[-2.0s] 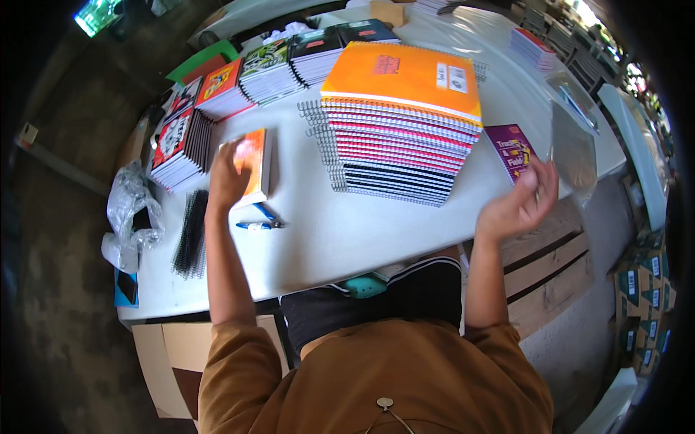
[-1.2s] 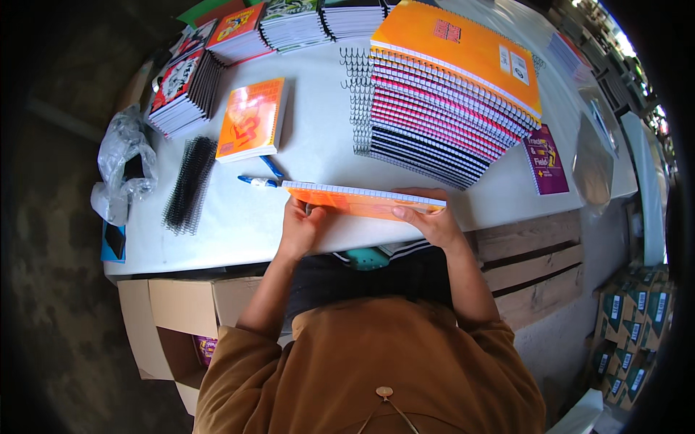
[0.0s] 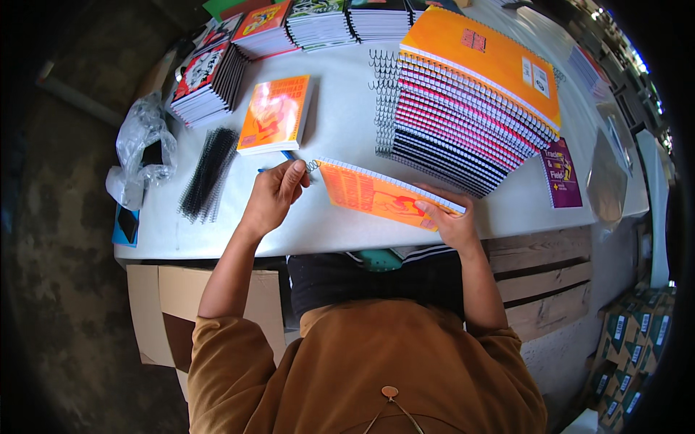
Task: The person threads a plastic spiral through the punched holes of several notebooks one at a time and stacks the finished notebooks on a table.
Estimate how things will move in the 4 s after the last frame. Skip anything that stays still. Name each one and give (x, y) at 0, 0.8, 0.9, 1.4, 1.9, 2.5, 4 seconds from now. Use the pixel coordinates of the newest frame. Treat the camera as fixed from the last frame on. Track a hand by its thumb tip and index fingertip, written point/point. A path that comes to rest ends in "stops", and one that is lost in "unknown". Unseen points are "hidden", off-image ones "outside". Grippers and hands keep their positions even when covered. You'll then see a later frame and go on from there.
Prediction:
orange notebook: (383, 196) (380, 205) (378, 208) (363, 222) (369, 218) (367, 220) (348, 193)
black plastic spiral: (300, 170) (305, 169) (306, 171) (288, 187) (289, 177) (336, 189) (352, 179)
left hand: (301, 164)/(301, 186) (307, 177)/(306, 156) (311, 187)/(312, 165) (330, 200)/(278, 155) (357, 280)/(345, 227) (378, 265)/(370, 223) (417, 254)/(418, 205)
right hand: (419, 203)/(414, 186) (416, 219)/(406, 198) (417, 221)/(405, 199) (397, 235)/(390, 215) (393, 242)/(393, 219) (394, 240)/(392, 220) (378, 232)/(377, 212)

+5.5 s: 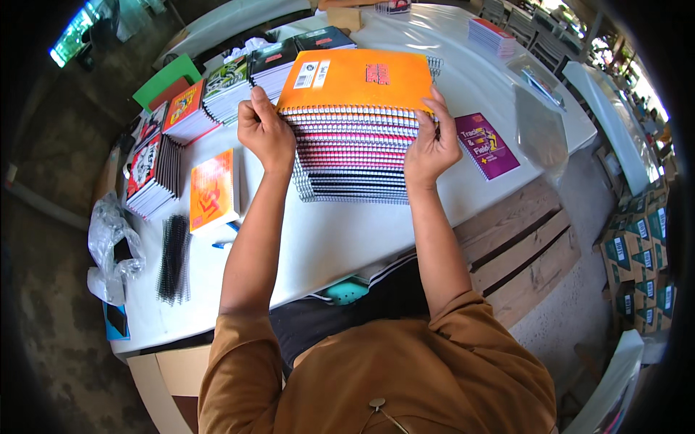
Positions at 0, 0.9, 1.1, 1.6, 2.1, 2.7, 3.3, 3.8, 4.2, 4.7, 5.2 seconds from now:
orange notebook: (213, 189) (301, 235) (314, 241) (307, 242) (313, 232) (314, 234) (317, 236) (312, 241) (312, 249) (309, 265) (306, 266)
black plastic spiral: hidden hidden hidden (175, 251) (241, 237) (229, 266) (217, 229) (237, 231) (225, 230) (241, 246) (236, 250)
left hand: (256, 92)/(269, 113) (293, 258)/(277, 235) (274, 258)/(267, 235) (184, 244)/(175, 246) (236, 232)/(245, 243) (235, 221)/(232, 246) (247, 234)/(240, 221) (249, 242)/(244, 225) (305, 281)/(266, 237) (298, 275)/(248, 236) (324, 303)/(285, 260)
right hand: (412, 106)/(424, 98) (331, 237)/(326, 227) (343, 236)/(336, 227) (343, 240)/(330, 228) (345, 227)/(336, 213) (353, 236)/(334, 222) (349, 233)/(338, 220) (352, 240)/(332, 226) (346, 249)/(329, 235) (335, 270)/(323, 252) (330, 271)/(319, 254)

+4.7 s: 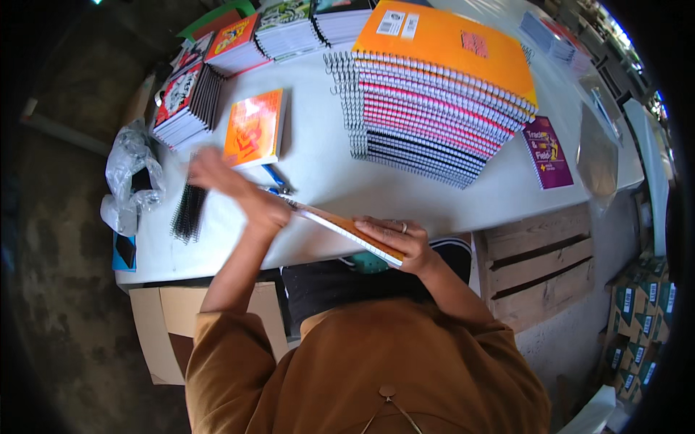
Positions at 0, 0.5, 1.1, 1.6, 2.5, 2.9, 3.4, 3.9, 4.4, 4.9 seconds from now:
orange notebook: (347, 231) (344, 231) (336, 224) (335, 204) (322, 219) (390, 173) (463, 41) (445, 38) stops
orange notebook: (253, 128) (253, 128) (253, 128) (253, 128) (253, 128) (253, 128) (253, 128) (253, 128) (271, 143) (234, 127)
black plastic spiral: (274, 195) (267, 199) (285, 196) (313, 182) (308, 204) (393, 96) (470, 15) (455, 10) stops
left hand: (331, 237)/(283, 185) (352, 272)/(322, 221) (358, 282)/(337, 229) (360, 283)/(344, 227) (369, 215)/(373, 202) (305, 143)/(171, 100) (433, 52)/(444, 26) (291, 28)/(293, 36) (272, 176)/(279, 157) (258, 137)/(254, 138)
right hand: (374, 241)/(366, 220) (368, 242)/(361, 221) (368, 235)/(354, 214) (356, 232)/(349, 207) (353, 223)/(352, 212) (486, 174)/(501, 128) (527, 91)/(547, 77) (544, 103)/(544, 88) (366, 209)/(364, 184) (355, 218)/(352, 192)

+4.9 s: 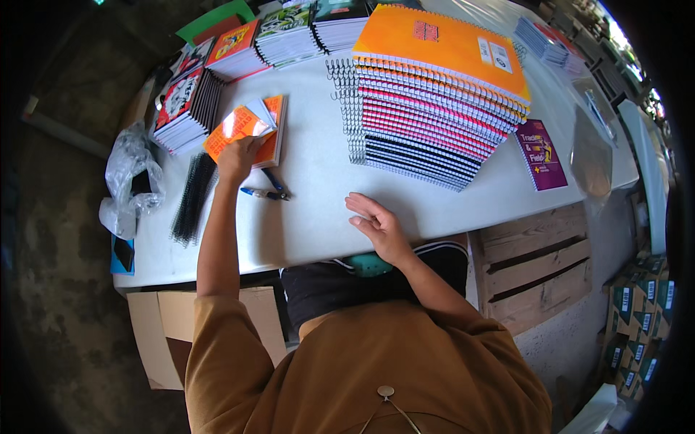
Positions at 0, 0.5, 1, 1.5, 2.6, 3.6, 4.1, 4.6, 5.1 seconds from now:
orange notebook: (239, 130) (344, 207) (360, 203) (361, 200) (365, 194) (368, 203) (373, 198) (372, 205) (374, 204)
black plastic spiral: hidden hidden hidden (200, 187) (275, 181) (256, 217) (286, 182) (265, 217) (285, 180)
left hand: (261, 140)/(258, 141) (330, 213)/(322, 187) (316, 219)/(318, 206) (216, 184)/(200, 182) (280, 178)/(282, 187) (286, 172)/(283, 190) (293, 177)/(291, 191) (293, 170)/(294, 188) (302, 180)/(300, 158)
right hand: (356, 220)/(354, 195) (373, 201)/(372, 181) (395, 200)/(404, 180) (399, 198)/(390, 182) (402, 195)/(394, 178) (408, 206)/(398, 190) (410, 204)/(402, 186) (415, 215)/(401, 198) (405, 211)/(399, 197)

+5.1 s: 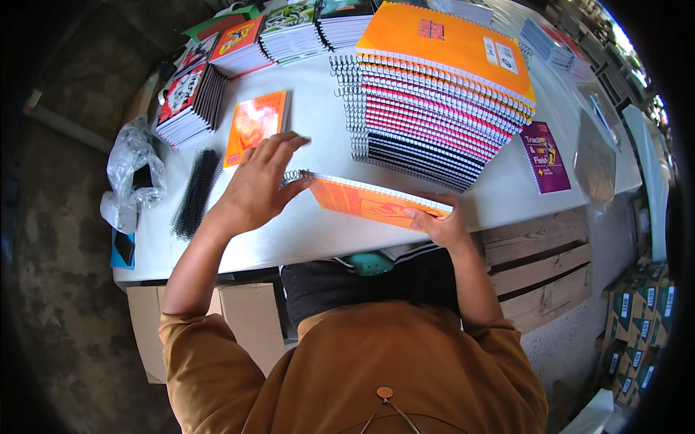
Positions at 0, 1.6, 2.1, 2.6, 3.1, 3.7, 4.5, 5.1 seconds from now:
orange notebook: (375, 203) (354, 227) (339, 214) (347, 230) (333, 203) (334, 200) (337, 238) (452, 42)
black plastic spiral: (285, 177) (284, 192) (304, 186) (336, 220) (315, 185) (325, 185) (303, 209) (441, 71)
left hand: (302, 177)/(300, 156) (355, 264)/(324, 238) (369, 286)/(354, 220) (344, 216)/(273, 169) (375, 288)/(370, 242) (375, 293)/(375, 232) (392, 229)/(386, 207) (378, 40)/(362, 26)
right hand: (406, 210)/(400, 197) (378, 242)/(373, 220) (373, 233)/(362, 214) (356, 239)/(347, 219) (356, 225)/(355, 200) (359, 224)/(360, 192) (364, 228)/(358, 208) (536, 96)/(539, 72)

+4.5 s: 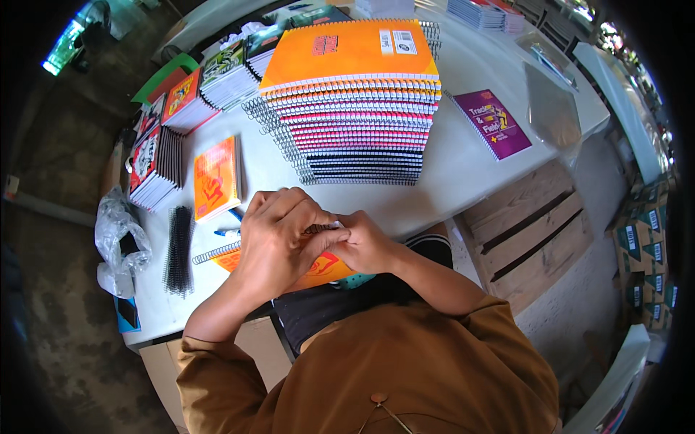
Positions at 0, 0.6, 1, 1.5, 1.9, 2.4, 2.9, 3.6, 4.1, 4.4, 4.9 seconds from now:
orange notebook: (293, 260) (349, 50) stops
orange notebook: (216, 177) (216, 177) (216, 177) (216, 176) (292, 219) (317, 229) (312, 228) (314, 222) (313, 226) (320, 226) (316, 231)
black plastic spiral: (255, 243) (348, 80) (346, 77) (349, 71) stops
black plastic spiral: hidden hidden hidden hidden hidden hidden (178, 244) (235, 222) (225, 253) (239, 222) (243, 227)
left hand: (335, 241)/(323, 223) (281, 74)/(268, 65) (245, 73)/(263, 94) (223, 206)/(224, 189) (326, 258)/(320, 227) (283, 252)/(283, 239) (178, 230)/(167, 233) (237, 222)/(247, 232) (233, 211)/(242, 228) (255, 233)/(250, 222) (246, 225)/(234, 215)
right hand: (318, 246)/(306, 229) (442, 68)/(443, 43) (430, 70)/(435, 49) (385, 206)/(390, 172) (324, 217)/(326, 202) (342, 228)/(338, 215) (346, 222)/(336, 210) (348, 213)/(341, 199) (351, 215)/(337, 206) (357, 219)/(346, 209) (356, 228)/(334, 215)

